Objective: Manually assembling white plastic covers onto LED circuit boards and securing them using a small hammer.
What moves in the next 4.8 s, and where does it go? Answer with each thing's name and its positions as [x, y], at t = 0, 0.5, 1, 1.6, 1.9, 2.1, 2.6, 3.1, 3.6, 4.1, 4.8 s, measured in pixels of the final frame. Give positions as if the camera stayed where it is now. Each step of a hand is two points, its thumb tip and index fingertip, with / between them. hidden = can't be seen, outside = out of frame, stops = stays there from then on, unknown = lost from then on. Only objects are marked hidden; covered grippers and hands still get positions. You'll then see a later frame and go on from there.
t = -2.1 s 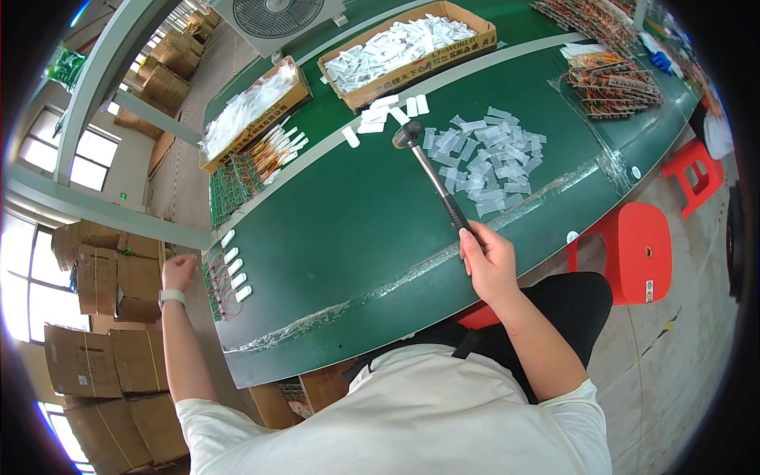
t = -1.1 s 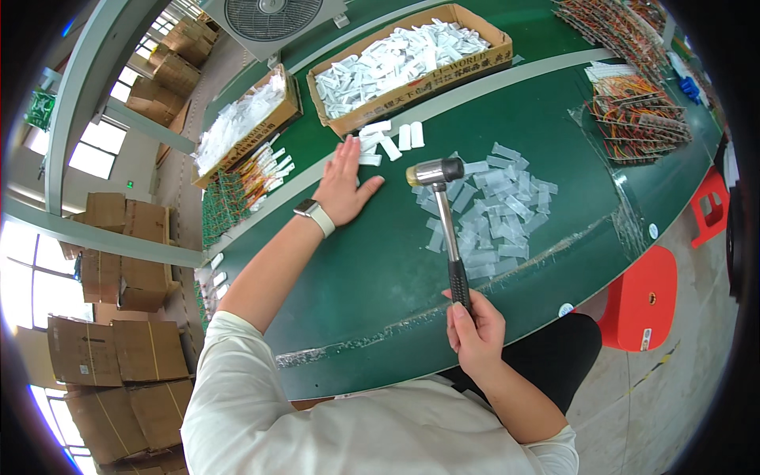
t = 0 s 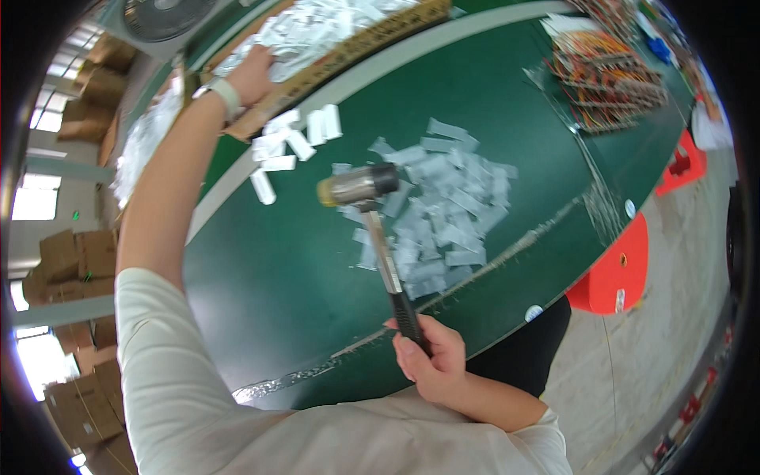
small hammer with black grip: [387, 261] [404, 251] [409, 240] [417, 232] [400, 233] [422, 227] [427, 232] [425, 224] [401, 231] [355, 262] [370, 282]
handful of white plastic covers: [279, 53] [272, 50] [223, 23] [334, 112] [310, 132] stops
green circuit board with wired LED strips: hidden hidden hidden hidden hidden hidden hidden hidden [152, 221] [124, 174] [229, 306]
left hand: [277, 84]/[275, 60] [279, 67]/[271, 34] [245, 36]/[227, 16] [331, 125]/[327, 84] [239, 123]/[239, 96] [178, 167]/[174, 151] [171, 201]/[162, 206] [176, 191]/[167, 191] [165, 198]/[157, 195] [129, 170]/[129, 158] [223, 297]/[208, 275]
right hand: [397, 341]/[388, 320] [402, 336]/[390, 317] [409, 321]/[398, 305] [415, 310]/[402, 294] [409, 308]/[397, 293] [426, 301]/[414, 287] [438, 295]/[424, 284] [432, 296]/[422, 285] [414, 300]/[403, 287] [390, 307]/[393, 291] [416, 317]/[420, 296]

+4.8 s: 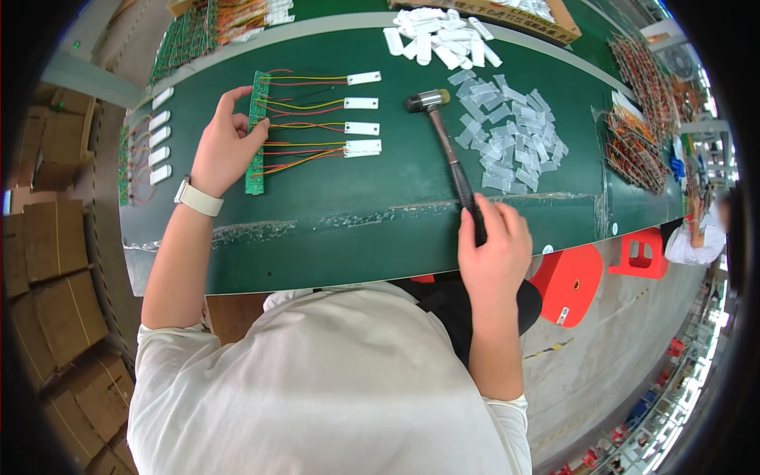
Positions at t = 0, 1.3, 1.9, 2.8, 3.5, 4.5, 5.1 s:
green circuit board with wired LED strips: [258, 132] [248, 145] [239, 135] [236, 137] [235, 143] [235, 148] [232, 150]
white plastic LED housing: hidden [441, 56] [387, 195] [344, 194] [338, 179] stops
left hand: [262, 115]/[255, 89] [292, 198]/[290, 182] [244, 176]/[248, 167] [286, 179]/[288, 176] [309, 173]/[299, 170] [319, 176]/[310, 174] [311, 174]/[308, 166]
right hand: [467, 212]/[481, 195] [442, 65]/[451, 55] [384, 198]/[380, 180] [349, 203]/[345, 185] [351, 196]/[335, 168] [346, 190]/[342, 168] [343, 193]/[341, 186]

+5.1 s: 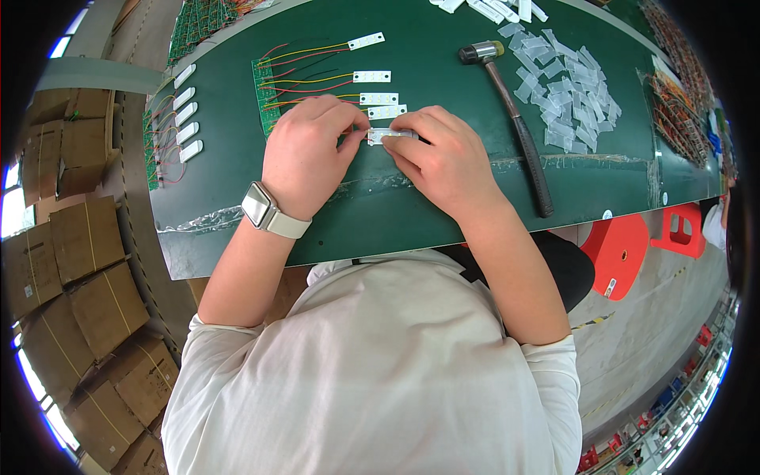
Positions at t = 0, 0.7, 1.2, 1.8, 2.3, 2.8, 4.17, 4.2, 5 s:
left hand: [359, 133]/[355, 124] [326, 129]/[332, 119] [351, 140]/[354, 134] [357, 139]/[370, 118] [361, 148]/[371, 119] [365, 155]/[373, 123] [374, 160]/[378, 115] [375, 160]/[379, 115] [361, 162]/[365, 115]
right hand: [394, 151]/[392, 144] [396, 149]/[392, 144] [398, 149]/[392, 141] [399, 151]/[392, 141] [402, 153]/[392, 142] [404, 155]/[395, 143] [401, 152]/[396, 141] [402, 152]/[397, 141] [548, 112]/[556, 96]

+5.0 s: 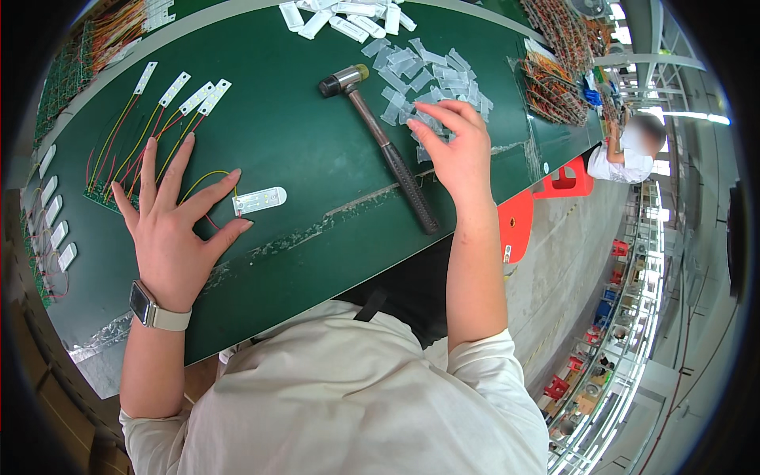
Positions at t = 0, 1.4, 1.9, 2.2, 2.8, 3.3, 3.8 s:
translucent plastic cover: hidden [337, 175] [269, 197] stops
left hand: [230, 228]/[223, 177] [253, 228]/[241, 179] stops
right hand: [414, 124]/[422, 106] [336, 184]/[331, 159] [272, 211]/[268, 190] [272, 209]/[267, 190] [270, 209]/[264, 188] [273, 205]/[263, 189] [291, 205]/[281, 176]

